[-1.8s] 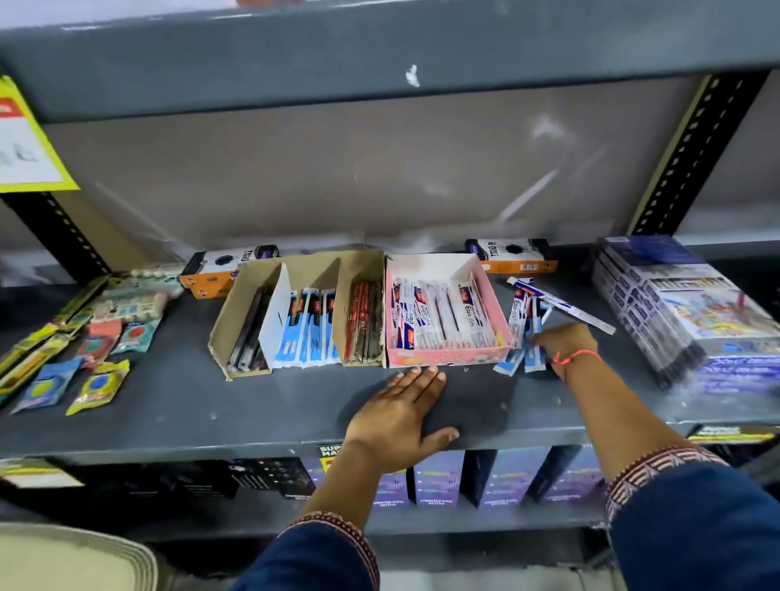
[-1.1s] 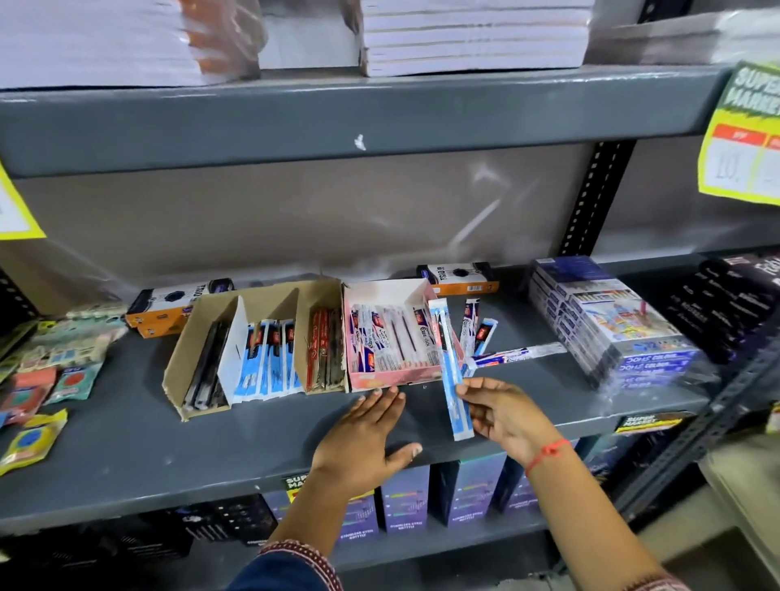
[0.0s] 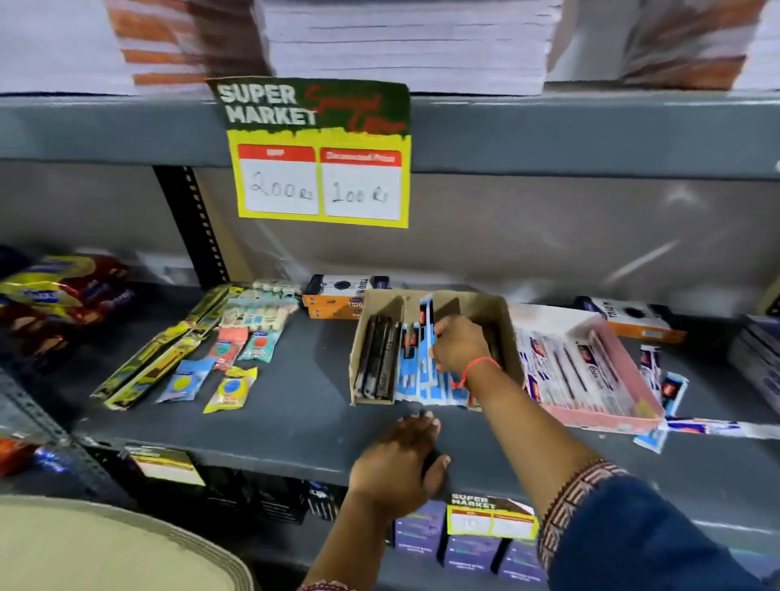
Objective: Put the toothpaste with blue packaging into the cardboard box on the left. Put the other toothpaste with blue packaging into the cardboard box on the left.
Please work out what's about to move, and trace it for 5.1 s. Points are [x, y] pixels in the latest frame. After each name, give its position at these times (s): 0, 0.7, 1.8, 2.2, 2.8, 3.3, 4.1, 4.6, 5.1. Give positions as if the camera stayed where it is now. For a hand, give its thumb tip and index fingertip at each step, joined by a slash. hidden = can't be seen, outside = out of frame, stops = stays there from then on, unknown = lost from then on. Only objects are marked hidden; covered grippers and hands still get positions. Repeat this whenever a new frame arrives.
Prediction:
blue toothpaste packet: [427, 344] [432, 362] hidden hidden hidden hidden hidden hidden hidden
blue toothpaste packet: [662, 412] [662, 412] [662, 397] [664, 409] [703, 399] [646, 417] [621, 410] [479, 387] [435, 356]
left hand: [448, 465]/[438, 426] [452, 453]/[446, 410] [589, 481]/[577, 439] [594, 483]/[577, 430] [598, 492]/[575, 430] [605, 499]/[579, 427] [607, 500]/[579, 428] [470, 468]/[452, 410] [423, 448]/[412, 400]
right hand: [442, 346]/[431, 346] [450, 344]/[434, 339] [678, 429]/[700, 424] [668, 433]/[686, 416] [722, 407]/[714, 379] [672, 469]/[682, 459] [630, 468]/[646, 469] [488, 425]/[495, 412] [449, 379]/[436, 379]

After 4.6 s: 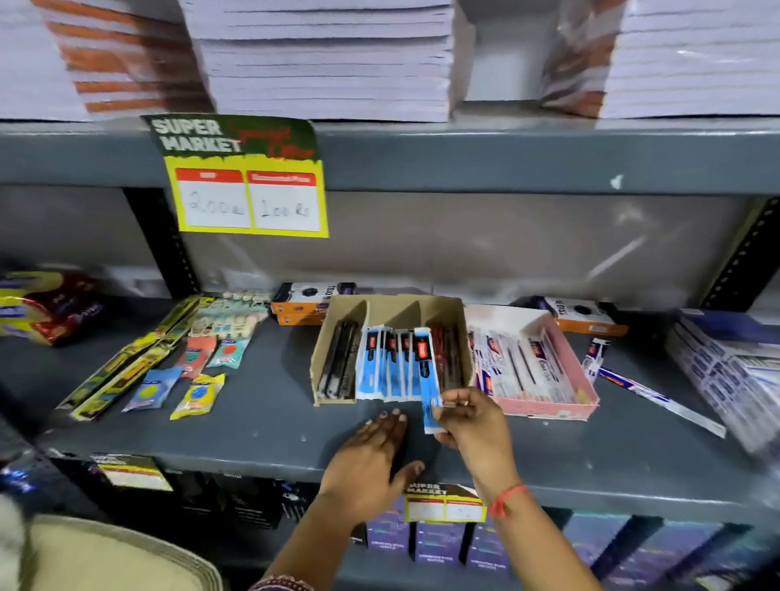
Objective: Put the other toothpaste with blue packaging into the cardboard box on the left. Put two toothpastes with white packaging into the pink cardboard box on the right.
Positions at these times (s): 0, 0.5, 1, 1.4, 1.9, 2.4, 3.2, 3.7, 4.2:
blue toothpaste packet: [427, 380] [391, 355] [402, 351] [412, 361] stops
white toothpaste packet: [661, 401] [661, 401] [661, 401] [661, 401] [661, 401] [630, 390] [628, 351] [555, 364] [549, 366]
left hand: [421, 456]/[406, 404] [379, 441]/[371, 397] [379, 440]/[370, 396] [404, 452]/[398, 409] [523, 468]/[514, 420] [537, 472]/[530, 421] [535, 470]/[526, 420] [515, 457]/[511, 412] [513, 455]/[509, 412]
right hand: [434, 414]/[438, 402] [403, 375]/[392, 376] [408, 370]/[404, 369] [455, 371]/[435, 353] [591, 377]/[569, 361] [652, 402]/[646, 391] [616, 347]/[620, 339] [551, 368]/[554, 353] [567, 344]/[564, 344]

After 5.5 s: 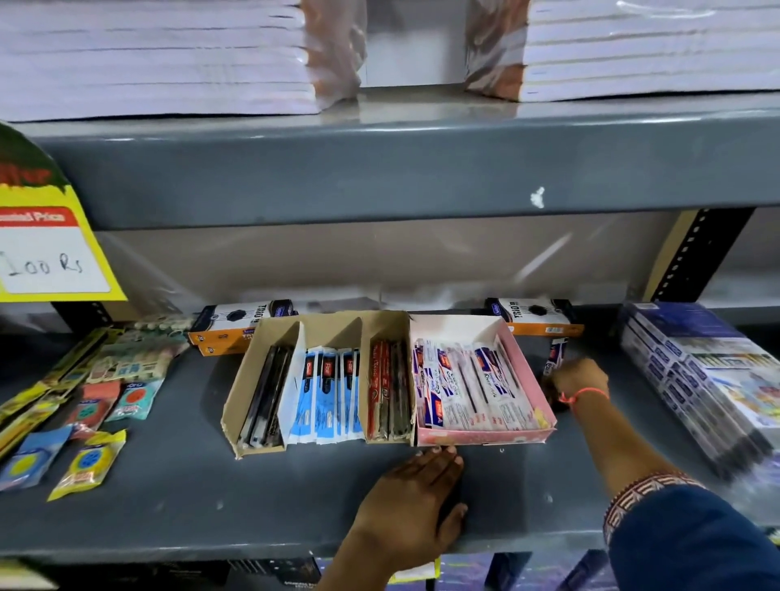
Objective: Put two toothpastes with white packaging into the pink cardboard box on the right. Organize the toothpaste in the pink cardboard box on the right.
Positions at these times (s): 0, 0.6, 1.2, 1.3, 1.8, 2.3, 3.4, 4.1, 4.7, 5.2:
white toothpaste packet: [553, 361] [551, 353] [530, 378] [522, 378] [500, 367] [500, 367] hidden hidden hidden hidden
left hand: [460, 510]/[458, 464] [465, 498]/[464, 445] [465, 497]/[463, 442] [465, 497]/[463, 442] [465, 498]/[462, 443] [465, 499]/[464, 444] [467, 503]/[464, 449] [469, 534]/[467, 478] [464, 523]/[462, 471] [465, 530]/[463, 476]
right hand: [551, 378]/[557, 383] [546, 369]/[552, 359] [532, 393]/[533, 388] [535, 389]/[528, 384] [524, 377]/[516, 369] [518, 379]/[513, 369] [509, 380]/[506, 378] [506, 377]/[497, 366] [471, 388]/[476, 390] [503, 387]/[494, 381]

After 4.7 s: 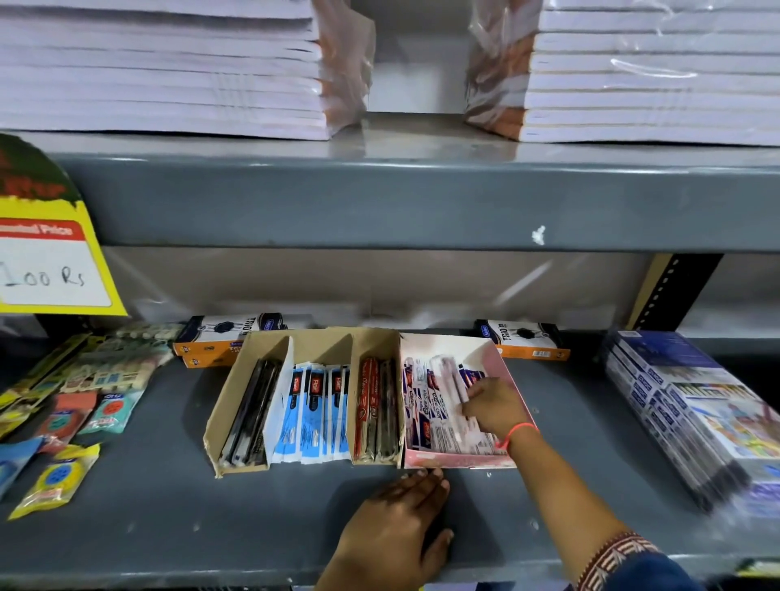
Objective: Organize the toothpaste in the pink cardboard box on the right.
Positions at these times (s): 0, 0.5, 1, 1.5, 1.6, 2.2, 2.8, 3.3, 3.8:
white toothpaste packet: hidden hidden hidden hidden [421, 407] [425, 390] [452, 348] [411, 349] [426, 349]
left hand: [449, 550]/[449, 495] [450, 557]/[449, 501] [452, 555]/[451, 502] [456, 533]/[455, 473] [454, 530]/[456, 468] [449, 544]/[447, 495] [455, 527]/[456, 466] [454, 572]/[452, 511] [446, 542]/[448, 488]
right hand: [460, 410]/[465, 412] [492, 410]/[482, 403] [458, 413]/[452, 397] [479, 402]/[476, 391] [449, 399]/[450, 391] [436, 412]/[444, 411] [495, 351]/[489, 348] [437, 351]/[435, 351] [441, 367]/[426, 341]

